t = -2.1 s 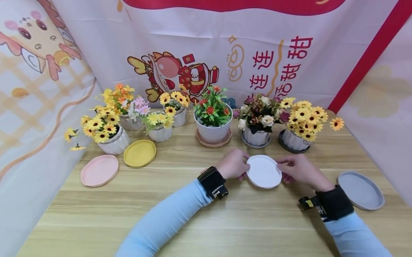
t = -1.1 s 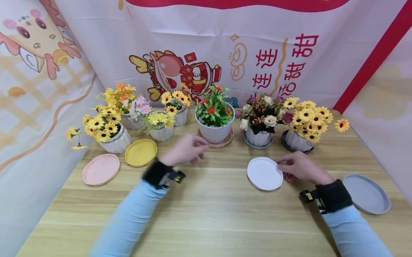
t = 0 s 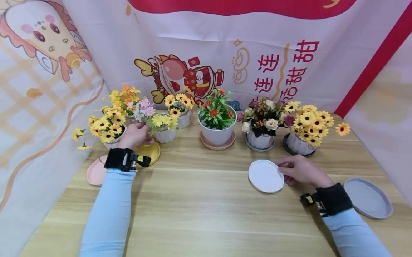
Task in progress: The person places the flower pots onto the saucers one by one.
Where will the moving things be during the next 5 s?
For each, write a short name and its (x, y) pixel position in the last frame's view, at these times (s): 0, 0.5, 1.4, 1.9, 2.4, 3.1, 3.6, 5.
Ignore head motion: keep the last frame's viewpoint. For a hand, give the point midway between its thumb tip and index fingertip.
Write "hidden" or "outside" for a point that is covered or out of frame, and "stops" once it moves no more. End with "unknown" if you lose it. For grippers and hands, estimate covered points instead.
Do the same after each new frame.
white pot with pink and yellow daisies: (162, 128) (162, 128) (162, 129) (163, 133) (184, 159) (245, 163) (265, 163) (268, 167)
left hand: (145, 124) (148, 126) (152, 128) (148, 138) (169, 161) (226, 161) (246, 153) (257, 162)

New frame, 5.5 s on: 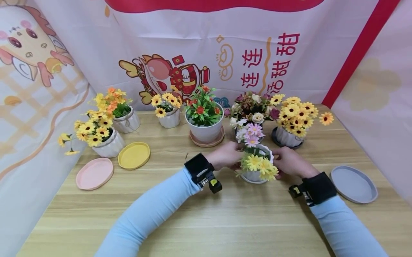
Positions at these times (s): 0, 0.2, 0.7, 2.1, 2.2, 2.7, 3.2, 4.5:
gray saucer: (353, 184) (353, 184) (353, 184) (344, 187) (338, 188) (307, 197) (248, 197) (197, 170)
left hand: (245, 153) (244, 152) (236, 156) (191, 158) (191, 158) (203, 169) (209, 178) (183, 165)
right hand: (267, 161) (267, 160) (267, 159) (349, 180) (346, 180) (317, 189) (260, 189) (208, 164)

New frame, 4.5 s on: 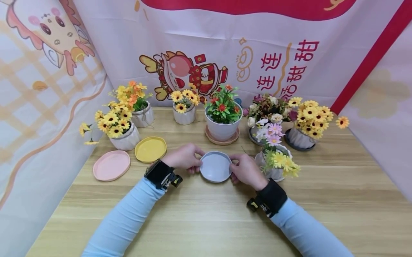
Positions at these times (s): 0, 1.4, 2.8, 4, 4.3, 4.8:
small white pot with sunflowers: (184, 109) (184, 109) (185, 110) (198, 137) (203, 148) (217, 154)
left hand: (202, 161) (173, 116) (175, 107) unknown

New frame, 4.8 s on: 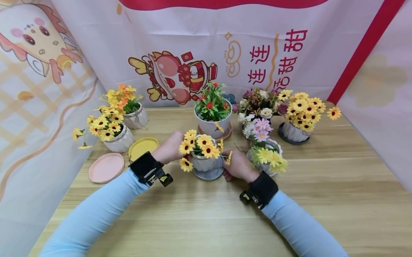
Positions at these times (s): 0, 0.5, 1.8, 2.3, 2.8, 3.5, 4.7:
yellow saucer: (144, 148) (144, 148) (144, 148) (144, 148) (144, 148) (141, 149) (170, 131)
left hand: (189, 151) (195, 150) (195, 152) (190, 149) (136, 146) (133, 158) (158, 134)

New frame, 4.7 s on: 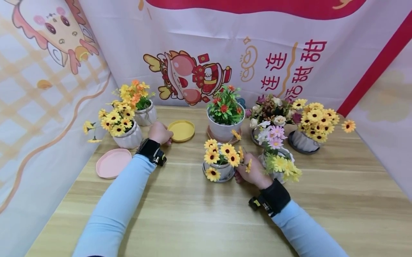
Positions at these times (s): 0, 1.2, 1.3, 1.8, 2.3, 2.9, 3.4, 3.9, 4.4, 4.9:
ribbed white pot with yellow sunflowers: (123, 128) (123, 128) (123, 128) (123, 128) (123, 128) (123, 127) (133, 128) (171, 115) (178, 116) (180, 118)
left hand: (167, 133) (135, 137) (127, 138) (106, 136) (107, 128) (115, 128) (125, 124) (158, 115) (170, 117) (168, 118)
right hand: (229, 164) (208, 199) (198, 196) (173, 156) (188, 136) (191, 134) (189, 136) (184, 138) stops

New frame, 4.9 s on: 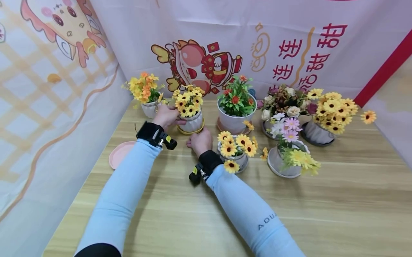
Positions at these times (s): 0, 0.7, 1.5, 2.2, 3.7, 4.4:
pink saucer: (121, 155) (121, 155) (127, 155) (155, 150) (183, 156) (183, 156)
left hand: (177, 111) (142, 127) (111, 157) (139, 149) (143, 114) (146, 103)
right hand: (192, 132) (195, 130) (191, 133) (184, 144) (194, 152) (194, 153)

